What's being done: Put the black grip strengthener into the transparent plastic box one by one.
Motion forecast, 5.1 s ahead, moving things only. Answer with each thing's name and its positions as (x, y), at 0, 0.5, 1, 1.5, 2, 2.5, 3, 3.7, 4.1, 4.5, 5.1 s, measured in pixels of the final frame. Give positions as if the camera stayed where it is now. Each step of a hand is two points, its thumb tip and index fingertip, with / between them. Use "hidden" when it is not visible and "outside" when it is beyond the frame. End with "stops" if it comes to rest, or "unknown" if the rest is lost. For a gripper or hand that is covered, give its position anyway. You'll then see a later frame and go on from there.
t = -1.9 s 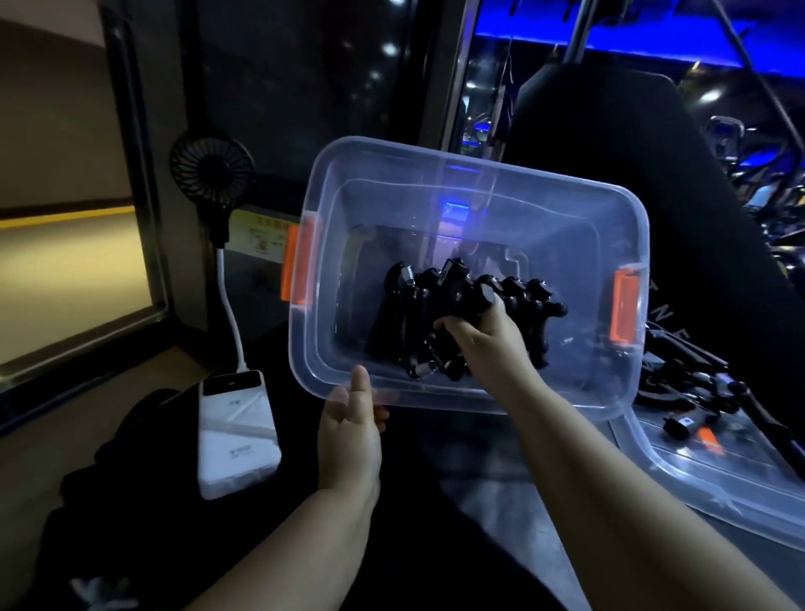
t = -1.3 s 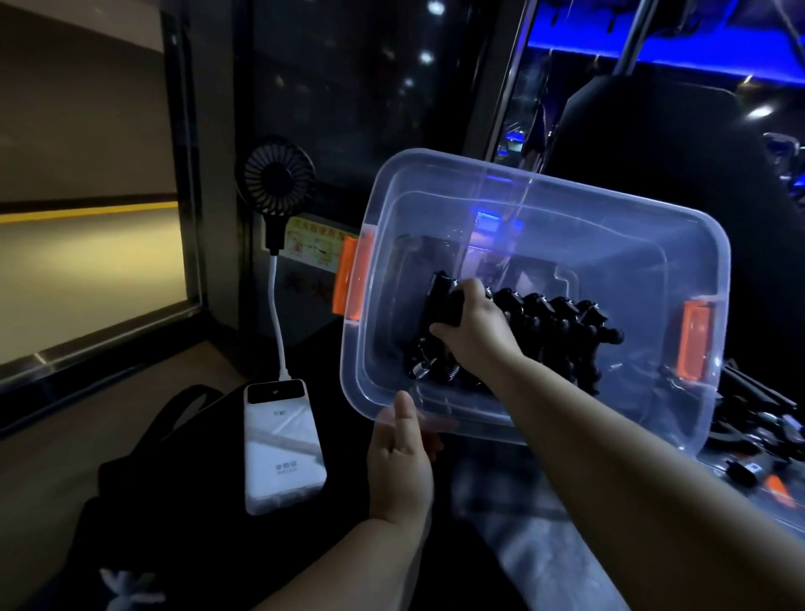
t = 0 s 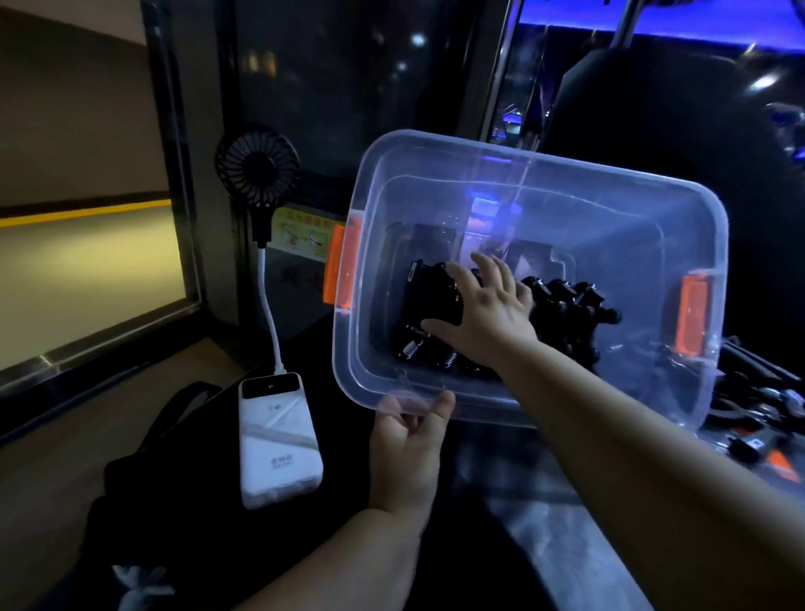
transparent plastic box with orange latches: (526, 283) (525, 282) (510, 291) (499, 290) (498, 291) (510, 296) (500, 295) (498, 295) (501, 301) (510, 305) (521, 291)
black grip strengthener: outside outside outside outside outside outside outside (766, 487) (738, 491) (736, 494) (681, 503)
left hand: (447, 390)/(428, 406) (456, 394)/(433, 404) (610, 431)/(597, 435) (654, 434)/(647, 441) (658, 436)/(649, 441) (659, 437)/(651, 440) (655, 437)/(650, 441) (656, 438)/(650, 446) (634, 435)/(630, 447) (593, 432)/(593, 441) (527, 411)/(520, 421)
right hand: (423, 320)/(451, 258) (642, 374)/(715, 339) (638, 382)/(720, 343) (746, 408)/(773, 395) outside outside outside outside (784, 482)/(798, 489) (755, 487)/(804, 482) (690, 484)/(723, 455)

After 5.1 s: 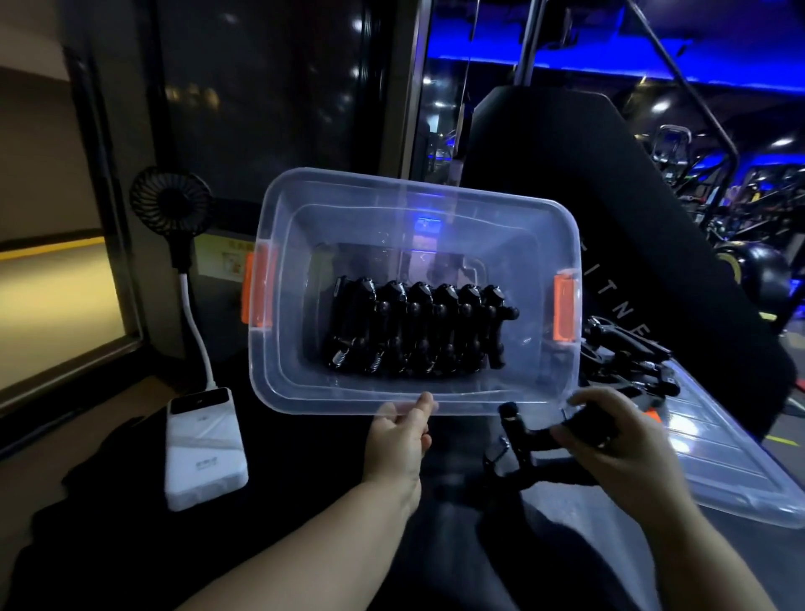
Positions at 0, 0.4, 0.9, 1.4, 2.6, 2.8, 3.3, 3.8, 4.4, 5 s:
black grip strengthener: (543, 451) (502, 439) (518, 461) (525, 476) (471, 443) (469, 436) (424, 303) (337, 308) (328, 317) (330, 321)
left hand: (428, 394)/(423, 404) (414, 392)/(414, 403) (408, 391)/(408, 403) (409, 394)/(407, 405) (388, 391)/(404, 406) (382, 390)/(393, 403) (356, 395)/(377, 406) (354, 392)/(377, 400) (357, 391)/(376, 397) (374, 393)/(379, 397)
right hand: (553, 436)/(567, 407) (493, 392)/(528, 405) (500, 452)/(502, 423) (508, 445)/(494, 416) (483, 445)/(436, 374) (482, 444)/(443, 352) (426, 311)/(438, 240) (350, 309)/(350, 251) (329, 315)/(337, 267) (381, 302)/(403, 274)

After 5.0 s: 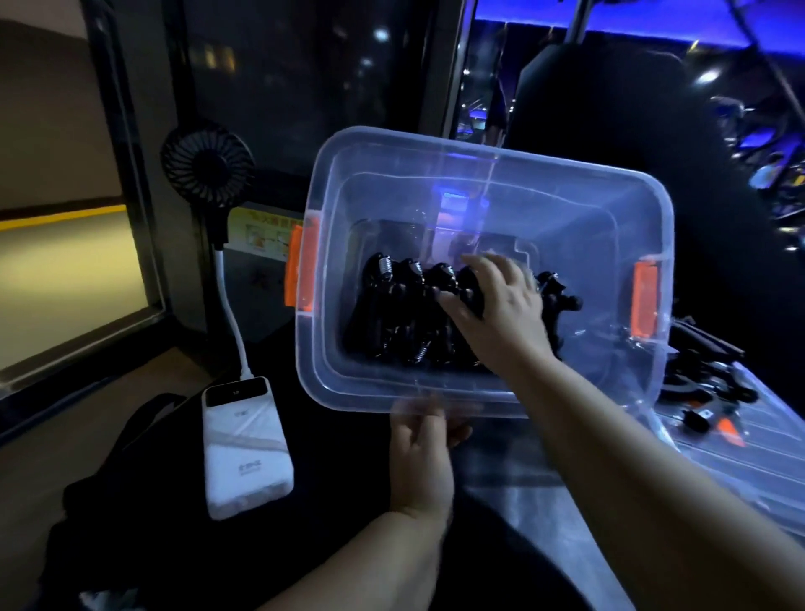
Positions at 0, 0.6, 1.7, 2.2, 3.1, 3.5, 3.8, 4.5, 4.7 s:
transparent plastic box with orange latches: (484, 273) (477, 277) (474, 287) stops
transparent plastic lid: (742, 447) (759, 454) (788, 486) outside outside outside stops
black grip strengthener: hidden hidden (741, 426) (741, 426) (741, 426) (741, 426) (741, 426) (697, 407) (703, 425)
left hand: (433, 394)/(437, 398) (433, 391)/(439, 400) (432, 395)/(442, 403) (432, 395)/(442, 401) (448, 397)/(462, 408) (454, 397)/(465, 410) (453, 395)/(466, 407) stops
right hand: (442, 290)/(465, 257) (669, 442)/(676, 450) (690, 481)/(726, 525) (707, 516)/(755, 563) (732, 529)/(783, 579) (723, 421)/(720, 425) (682, 386)/(681, 373) (639, 382)/(638, 383) (650, 398)/(647, 403)

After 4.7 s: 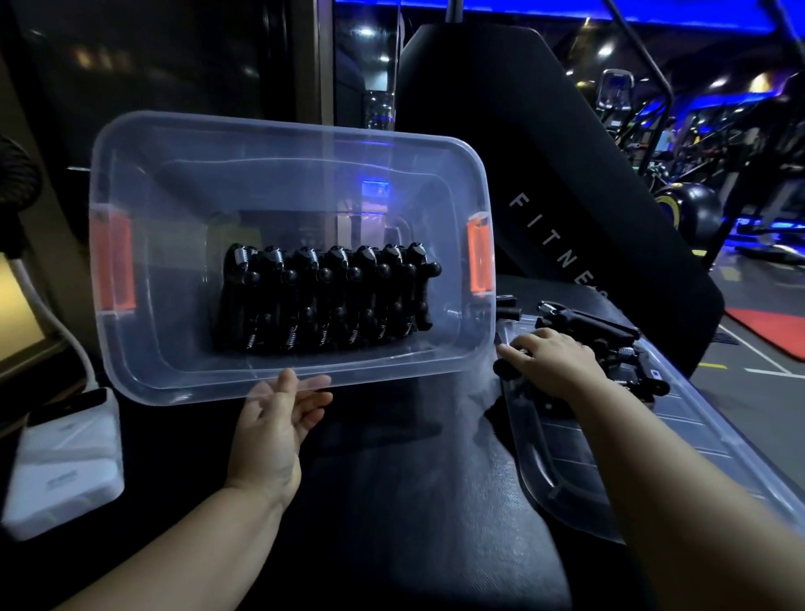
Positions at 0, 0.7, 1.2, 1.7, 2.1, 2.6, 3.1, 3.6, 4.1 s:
black grip strengthener: (506, 309) (506, 309) (506, 309) (506, 309) (506, 309) (508, 304) (510, 304) (514, 312) (505, 343)
black grip strengthener: (535, 362) (557, 411) stops
black grip strengthener: (633, 375) (682, 455) (664, 442) stops
right hand: (500, 346)/(506, 352) (519, 386)/(530, 389) (533, 368)/(539, 364) (522, 308)/(523, 315) (503, 302)/(506, 308) (498, 324)/(503, 324) (515, 314)/(521, 311) (531, 305)/(535, 303) (533, 305)/(537, 310)

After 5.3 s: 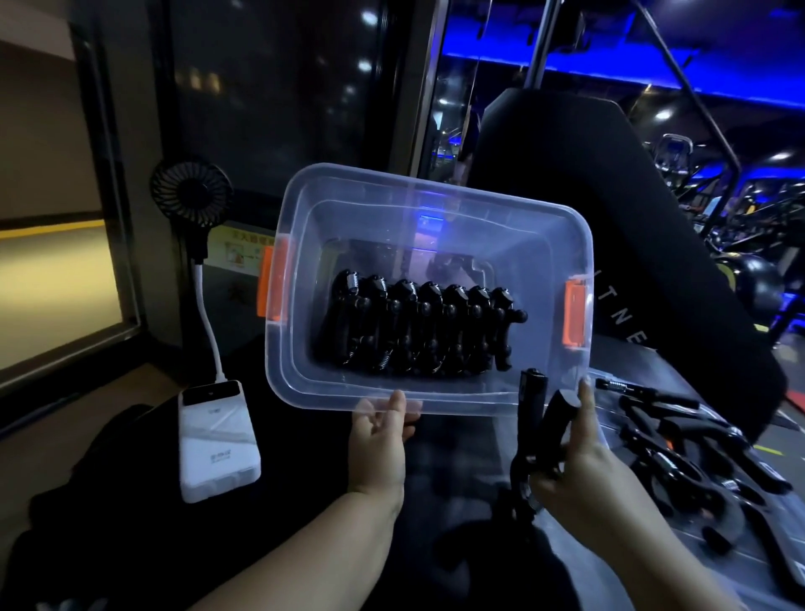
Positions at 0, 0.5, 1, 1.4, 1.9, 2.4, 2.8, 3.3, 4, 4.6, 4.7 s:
black grip strengthener: (538, 441) (496, 334) (368, 290) (331, 303) (326, 311) (322, 316) stops
black grip strengthener: (654, 466) (654, 466) (654, 466) (654, 466) (654, 466) (654, 466) (654, 466) (654, 466) (654, 466) (642, 453) (640, 451)
left hand: (396, 392)/(400, 401) (381, 391)/(400, 398) (372, 391)/(396, 399) (360, 394)/(386, 398) (358, 400)/(384, 402) (359, 401)/(386, 405) (360, 390)/(386, 395) (393, 389)/(406, 397) (455, 405)/(462, 409) stops
right hand: (527, 463)/(600, 372) (498, 365)/(564, 279) (371, 313)/(356, 280) (324, 321)/(317, 291) (316, 335)/(329, 255) (313, 341)/(325, 261) (313, 303)/(327, 253) (507, 346)/(526, 328) (604, 403)/(615, 399) (631, 447)/(656, 442) (625, 449)/(652, 447)

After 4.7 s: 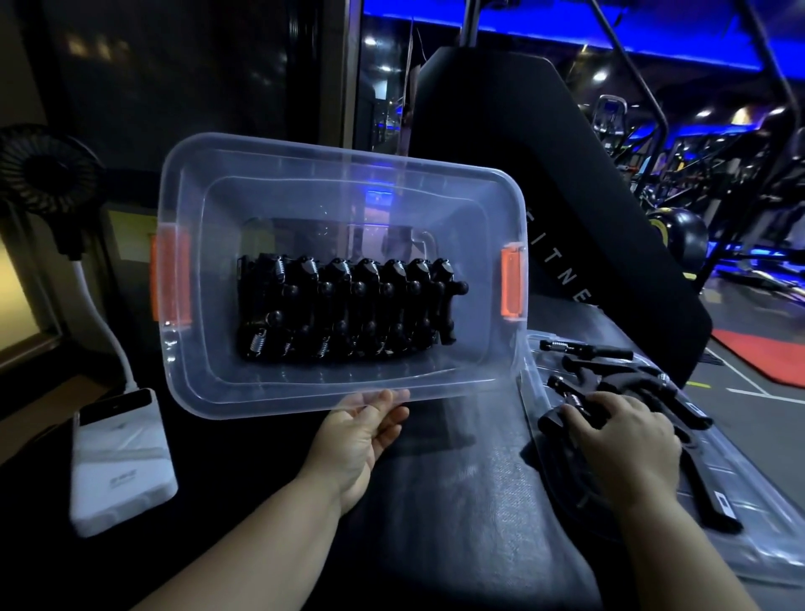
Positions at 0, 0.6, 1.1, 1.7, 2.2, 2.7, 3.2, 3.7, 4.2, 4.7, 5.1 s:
black grip strengthener: (576, 409) (571, 403) (559, 400) (523, 410) (469, 421) (445, 422) (428, 431) (428, 426) (438, 335) (403, 262) (392, 262)
left hand: (393, 390)/(401, 390) (392, 390)/(400, 389) (393, 391)/(401, 392) (390, 391)/(399, 392) (389, 390)/(396, 391) (388, 393)/(388, 393) (380, 393)/(380, 394) (373, 389)/(377, 392) (368, 383)/(379, 388) stops
right hand: (564, 408)/(589, 403) (544, 392)/(562, 365) (550, 392)/(552, 368) (507, 379)/(509, 367) (456, 385)/(475, 393) (442, 398)/(443, 378) (410, 435)/(432, 411) (415, 414)/(435, 385) (431, 336)/(448, 305) (413, 259)/(420, 241) (398, 257)/(402, 241)

